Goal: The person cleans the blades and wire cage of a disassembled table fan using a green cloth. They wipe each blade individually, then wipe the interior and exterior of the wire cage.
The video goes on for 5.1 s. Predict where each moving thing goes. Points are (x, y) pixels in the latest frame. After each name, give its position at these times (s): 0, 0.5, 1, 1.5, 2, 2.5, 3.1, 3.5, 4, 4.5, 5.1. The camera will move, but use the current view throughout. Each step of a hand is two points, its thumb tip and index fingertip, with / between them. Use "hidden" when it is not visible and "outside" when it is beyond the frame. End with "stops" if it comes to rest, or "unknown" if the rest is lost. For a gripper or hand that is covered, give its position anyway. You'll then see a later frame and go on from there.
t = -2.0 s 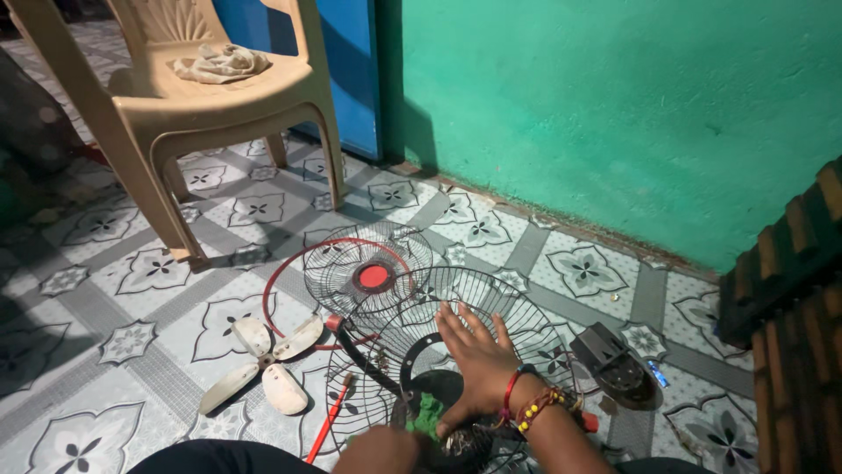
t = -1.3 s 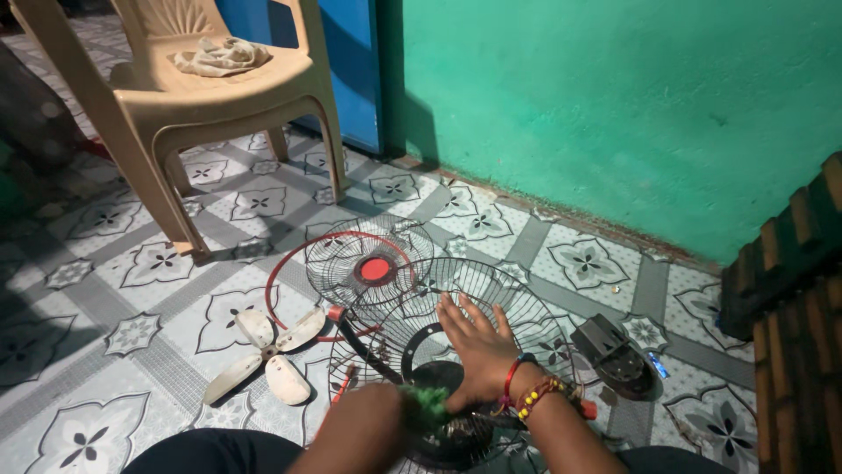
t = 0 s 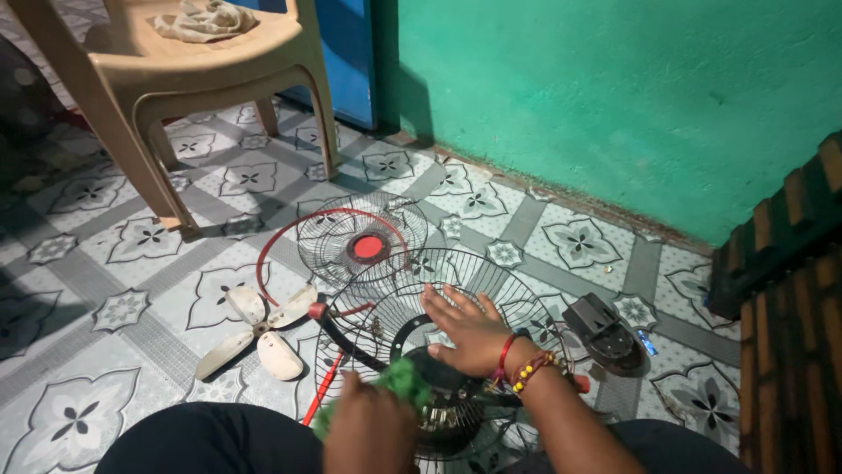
green cloth: (395, 386) (416, 328) (433, 278) (454, 273) (399, 281) (468, 272) (418, 281) (470, 285) (467, 283) (429, 277) (478, 309)
left hand: (397, 422)/(387, 427) (392, 365)/(391, 328) (414, 298)/(406, 263) (433, 294)/(448, 281) (399, 302)/(388, 288) (471, 314)/(494, 286) (414, 313)/(415, 284) (450, 331)/(466, 312) (471, 321)/(479, 316) (408, 305)/(403, 287) (500, 352)/(518, 340)
right hand: (431, 352)/(425, 297) (446, 305)/(445, 271) (496, 271)/(500, 283) (493, 270)/(500, 281) (492, 271)/(497, 279) (493, 263)/(498, 280) (488, 266)/(492, 285) stops

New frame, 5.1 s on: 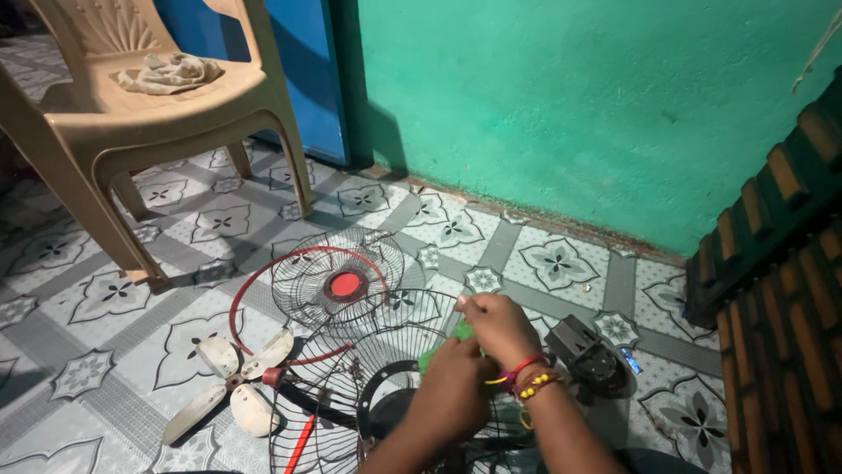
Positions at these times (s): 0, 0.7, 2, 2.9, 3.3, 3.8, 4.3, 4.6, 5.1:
green cloth: (450, 342) (388, 299) (466, 396) (455, 399) (449, 401) (430, 368) (411, 350) (358, 401) (402, 418)
black table fan body with rear wire cage: (405, 395) (411, 392) (409, 398) (413, 396) (408, 397) (402, 396) (411, 399) (411, 397) (426, 375)
left hand: (475, 387)/(493, 373) (420, 346)/(416, 320) (486, 450)/(490, 424) (377, 456)/(384, 435) (454, 450)/(476, 408) (451, 408)/(465, 388) (395, 398)/(418, 366) (373, 432)/(372, 422) (383, 473)/(397, 424)
right hand: (459, 299)/(461, 310) (459, 299)/(459, 321) (455, 305)/(458, 315) (455, 311)/(455, 312) (457, 313)/(454, 311) (449, 313)/(453, 309) (450, 313)/(456, 307) (454, 309)/(455, 310) (499, 305)/(490, 304)

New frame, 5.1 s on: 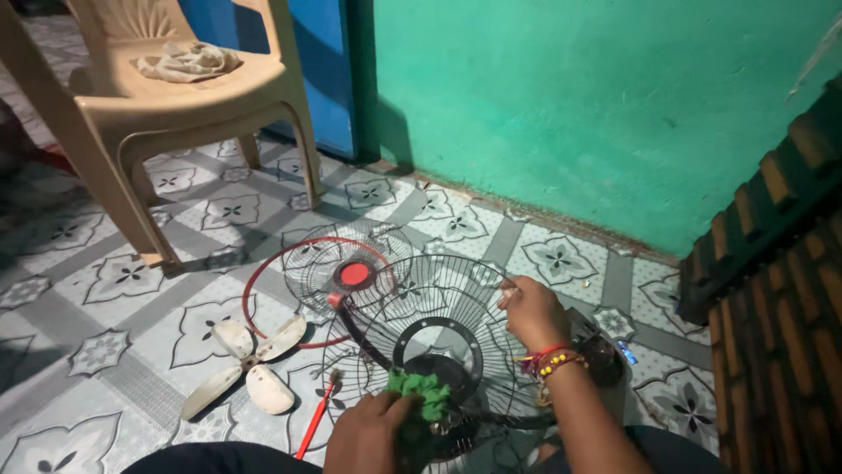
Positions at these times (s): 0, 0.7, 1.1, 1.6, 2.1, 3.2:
green cloth: (421, 392) (404, 381) (425, 376) (467, 355) (571, 250) (553, 334)
black table fan body with rear wire cage: (437, 358) (448, 346) (445, 331) (461, 324) stops
left hand: (402, 443)/(416, 397) (392, 429)/(401, 371) (423, 413)/(419, 363) (440, 363)/(452, 326) (546, 243)/(550, 214) (526, 289)/(533, 279)
right hand: (513, 292)/(504, 291) (523, 292)/(534, 271) (571, 324)/(587, 238) (695, 395)/(655, 243) (703, 334)/(674, 206) (694, 361)/(633, 260)

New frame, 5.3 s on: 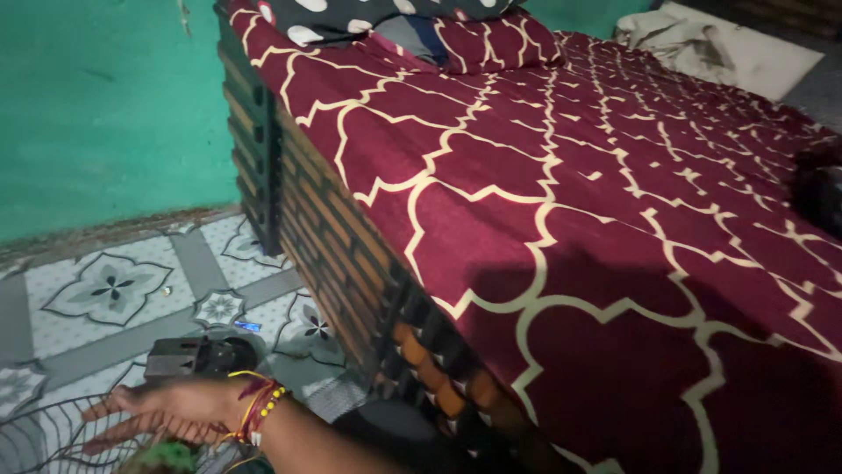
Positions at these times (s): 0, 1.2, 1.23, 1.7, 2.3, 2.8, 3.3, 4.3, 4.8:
green cloth: (164, 458) (173, 440) (174, 445) (127, 436) (155, 448) (106, 415) (69, 427) (160, 425) (138, 431)
black table fan body with rear wire cage: (66, 441) (56, 456) (56, 456) (41, 454) (59, 447) (59, 440) (83, 448) (75, 438) (55, 443)
left hand: (187, 423)/(147, 447) (197, 419)/(154, 444) (196, 419)/(154, 444) (201, 425)/(152, 448) outside/(98, 457) (150, 472)/(102, 448) (165, 460)/(119, 437) (176, 456)/(136, 437) (200, 440)/(170, 419)
right hand: (117, 393)/(84, 423) (131, 392)/(90, 420) (127, 393)/(91, 420) (139, 410)/(110, 442) (121, 407)/(90, 423) (122, 404)/(121, 445) (126, 396)/(111, 435) (130, 391)/(98, 432) (111, 399)/(98, 430)

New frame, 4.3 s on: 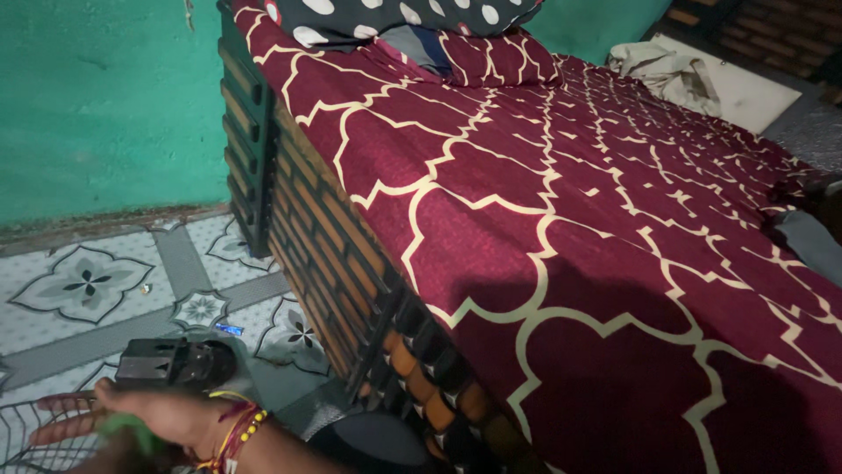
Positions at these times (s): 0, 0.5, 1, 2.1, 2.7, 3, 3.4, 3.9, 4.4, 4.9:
green cloth: (128, 432) (105, 437) (73, 444) outside outside outside outside outside outside outside
black table fan body with rear wire cage: (33, 441) (10, 445) outside outside outside outside outside outside outside outside
left hand: (143, 466)/(100, 444) (170, 450)/(138, 426) outside/(79, 460) outside outside outside outside outside outside outside
right hand: (102, 392)/(61, 436) (80, 400)/(61, 433) (108, 410)/(70, 433) (107, 433)/(74, 430) (104, 438)/(81, 430) (98, 435)/(81, 433) (81, 440)/(78, 464) outside outside outside

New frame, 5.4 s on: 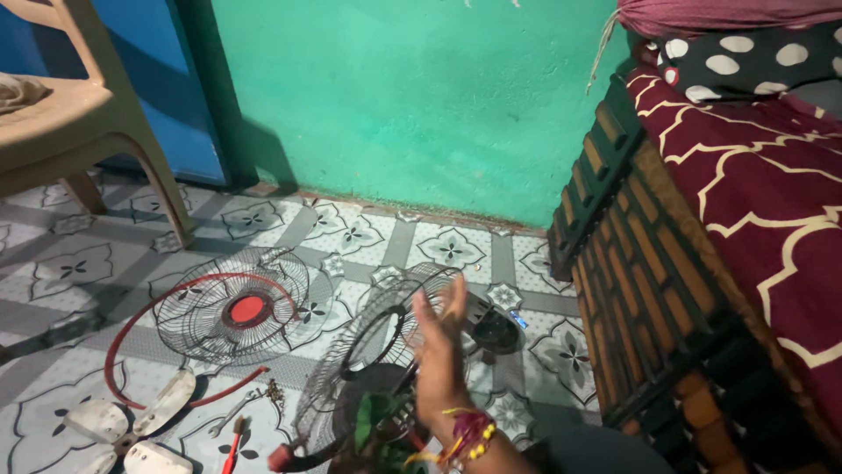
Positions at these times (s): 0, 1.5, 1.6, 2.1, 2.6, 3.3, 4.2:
green cloth: (372, 421) (448, 324) (439, 386) (408, 404) (399, 334) (375, 384) (374, 330)
black table fan body with rear wire cage: (379, 366) (390, 337) (398, 334) (402, 346) (405, 351) (388, 343) (393, 343)
left hand: (388, 426)/(389, 424) (462, 383)/(467, 361) (471, 422)/(480, 405) (404, 411)/(404, 399) (401, 355)/(400, 327) (367, 394)/(356, 370) (366, 356)/(363, 306)
right hand: (411, 297)/(458, 275) (463, 287)/(425, 279) (459, 279)/(419, 271) (454, 274)/(412, 265) (445, 291)/(415, 264) (448, 278)/(397, 293) (457, 282)/(406, 296)

